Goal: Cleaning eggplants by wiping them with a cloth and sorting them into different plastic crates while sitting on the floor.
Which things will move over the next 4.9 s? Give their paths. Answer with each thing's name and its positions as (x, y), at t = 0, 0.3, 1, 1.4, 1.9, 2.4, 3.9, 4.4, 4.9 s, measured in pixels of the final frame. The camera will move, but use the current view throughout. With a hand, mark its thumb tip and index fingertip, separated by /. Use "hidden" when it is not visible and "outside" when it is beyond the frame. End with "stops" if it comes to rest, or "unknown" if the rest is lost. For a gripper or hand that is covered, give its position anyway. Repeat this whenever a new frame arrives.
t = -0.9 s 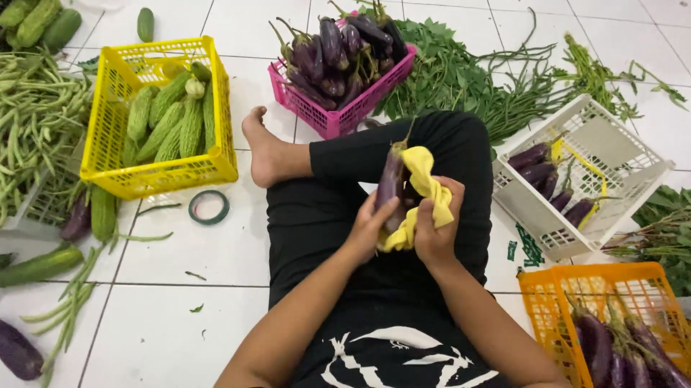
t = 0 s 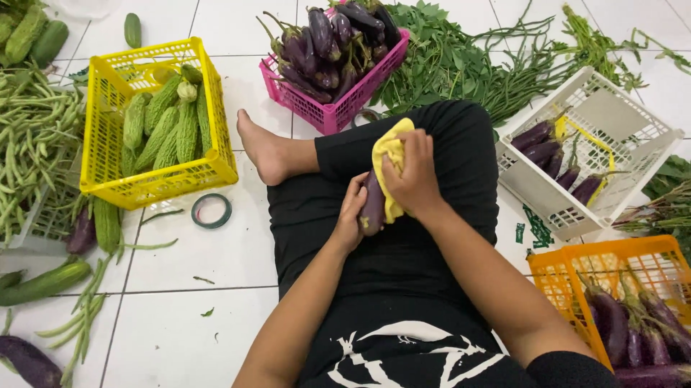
purple eggplant: (376, 198) (374, 188) (373, 203) (366, 190) (364, 189) (361, 182) (376, 197) stops
yellow cloth: (391, 157) (373, 183) (380, 165) (355, 187) (351, 198) (353, 199) (371, 198) (369, 187) (383, 184)
left hand: (360, 186)/(371, 174) (350, 184)/(368, 178) (355, 187)/(375, 181) (350, 192)/(366, 189) (351, 187)/(365, 184) (344, 186)/(365, 184) (350, 181)/(370, 198) (336, 182)/(369, 184) (343, 180)/(374, 188)
right hand: (381, 163)/(391, 148) (374, 212)/(369, 183) (373, 170)/(380, 150) (355, 219)/(351, 196) (349, 232)/(348, 210) (353, 233)/(355, 212) (370, 222)/(373, 207) (363, 192)/(370, 176) (377, 193)/(385, 180)

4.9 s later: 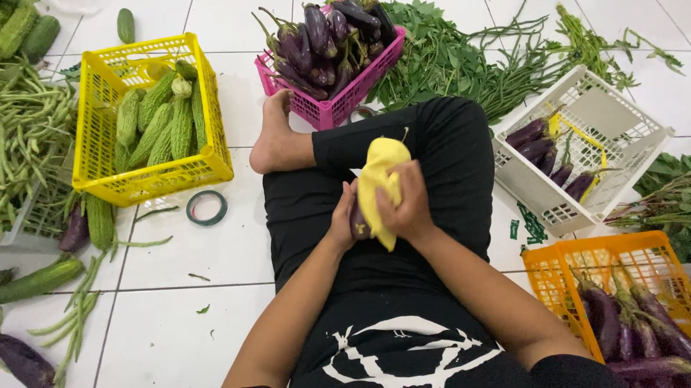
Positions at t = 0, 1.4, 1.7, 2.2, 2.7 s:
purple eggplant: (371, 197) (363, 199) (364, 185) (364, 184) (372, 183)
yellow cloth: (381, 183) (359, 180) (338, 206) (339, 208) (358, 192)
left hand: (341, 179)/(372, 187) (316, 190)/(360, 179) (313, 192)/(354, 189) (317, 183)/(362, 189) (344, 188)/(365, 183)
right hand: (375, 192)/(383, 179) (353, 180)/(358, 159) (341, 229)/(335, 204) (343, 233)/(336, 210) (357, 215)/(356, 193)

